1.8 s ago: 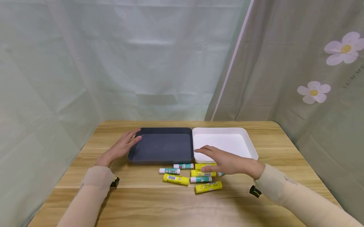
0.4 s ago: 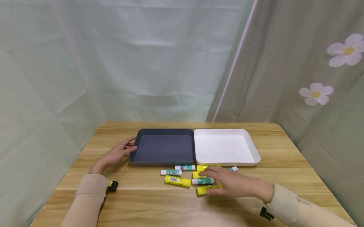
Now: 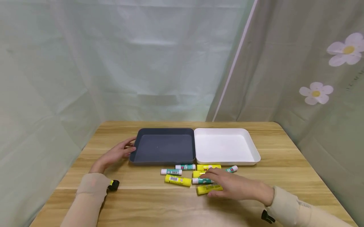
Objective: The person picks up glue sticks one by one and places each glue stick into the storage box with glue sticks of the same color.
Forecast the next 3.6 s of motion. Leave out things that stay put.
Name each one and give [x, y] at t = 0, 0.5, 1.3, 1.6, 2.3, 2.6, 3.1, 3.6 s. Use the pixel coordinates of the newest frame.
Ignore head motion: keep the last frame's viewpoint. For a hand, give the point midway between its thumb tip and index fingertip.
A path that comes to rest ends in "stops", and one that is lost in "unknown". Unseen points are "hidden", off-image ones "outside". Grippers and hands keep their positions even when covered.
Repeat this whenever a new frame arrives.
yellow glue stick: [209, 189] [209, 189] [209, 189] [209, 189] [208, 182] [208, 173] [208, 164] [207, 158]
right hand: [198, 187] [199, 190] [201, 191] [201, 192] [201, 182] [201, 175] [201, 165] [199, 158]

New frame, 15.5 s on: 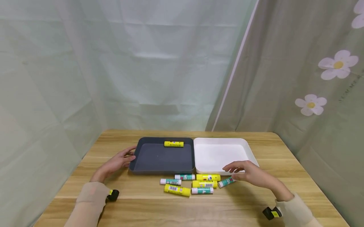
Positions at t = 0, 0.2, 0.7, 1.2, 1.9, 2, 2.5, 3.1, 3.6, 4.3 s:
white and green glue stick: [227, 182] [227, 182] [227, 182] [227, 182] [228, 183] [229, 183] [229, 184] [228, 183] [228, 176] [229, 172]
right hand: [222, 174] [223, 176] [224, 180] [221, 183] [223, 186] [223, 186] [222, 185] [221, 184] [221, 177] [222, 173]

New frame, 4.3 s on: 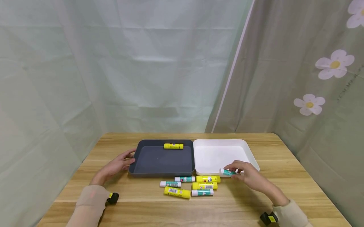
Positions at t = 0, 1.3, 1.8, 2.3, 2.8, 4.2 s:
white and green glue stick: [229, 173] [229, 161] [229, 156] [227, 149] [225, 145] [217, 144]
right hand: [221, 174] [222, 162] [222, 157] [221, 150] [218, 146] [210, 144]

